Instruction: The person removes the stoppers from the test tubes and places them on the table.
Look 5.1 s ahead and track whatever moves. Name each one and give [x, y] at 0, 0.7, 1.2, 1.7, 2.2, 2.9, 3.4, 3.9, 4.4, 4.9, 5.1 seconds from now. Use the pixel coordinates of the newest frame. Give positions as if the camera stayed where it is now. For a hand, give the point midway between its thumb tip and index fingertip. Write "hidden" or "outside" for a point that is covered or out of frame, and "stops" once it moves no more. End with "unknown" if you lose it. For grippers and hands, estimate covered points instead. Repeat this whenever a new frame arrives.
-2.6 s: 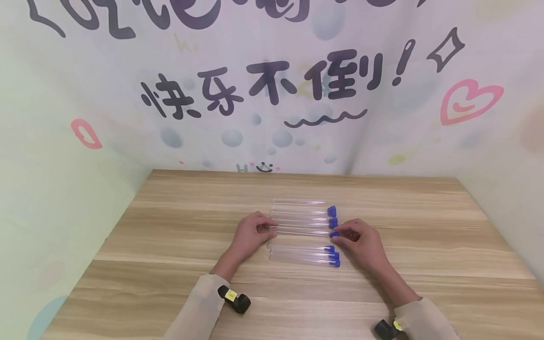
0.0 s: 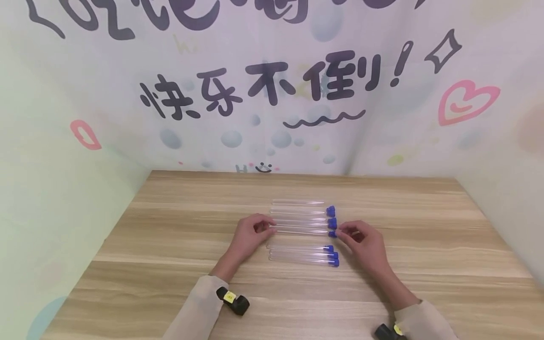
clear test tube: [298, 247] [298, 247] [298, 248] [300, 245] [301, 243] [302, 236] [303, 233] [304, 235] [305, 240] stops
blue stopper: [329, 249] [329, 249] [328, 249] [328, 246] [328, 245] [331, 238] [332, 235] stops
left hand: [275, 227] [272, 236] [273, 241] [274, 242] [275, 242] [276, 236] [277, 236] [277, 236] [279, 240] stops
right hand: [337, 231] [332, 243] [330, 245] [329, 247] [329, 246] [332, 239] stops

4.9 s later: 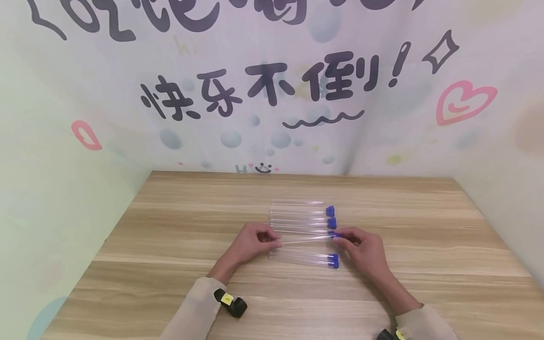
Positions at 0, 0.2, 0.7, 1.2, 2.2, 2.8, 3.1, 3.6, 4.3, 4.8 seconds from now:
left hand: [279, 242] [279, 242] [278, 236] [276, 233] [276, 233] [277, 235] [277, 234] stops

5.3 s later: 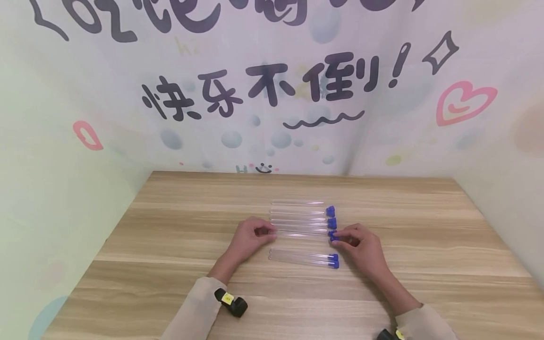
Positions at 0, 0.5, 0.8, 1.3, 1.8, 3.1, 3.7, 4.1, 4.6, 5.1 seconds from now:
left hand: [275, 233] [276, 234] [276, 234] [276, 234] [277, 235] [277, 244] stops
right hand: [333, 240] [333, 241] [332, 241] [332, 237] [335, 234] [335, 253] [333, 256] [332, 257] [332, 255] [334, 252]

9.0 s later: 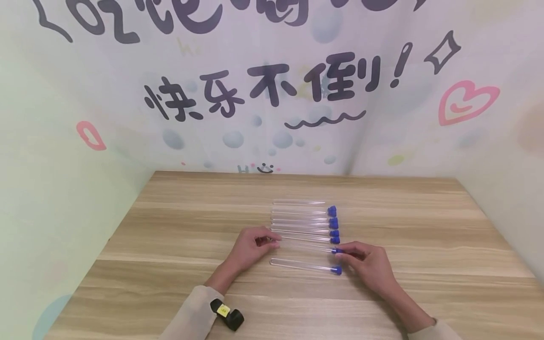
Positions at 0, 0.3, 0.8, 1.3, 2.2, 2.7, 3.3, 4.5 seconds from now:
right hand: [336, 253] [335, 252] [337, 249] [337, 249] [337, 251] [337, 249] [342, 243] [338, 257]

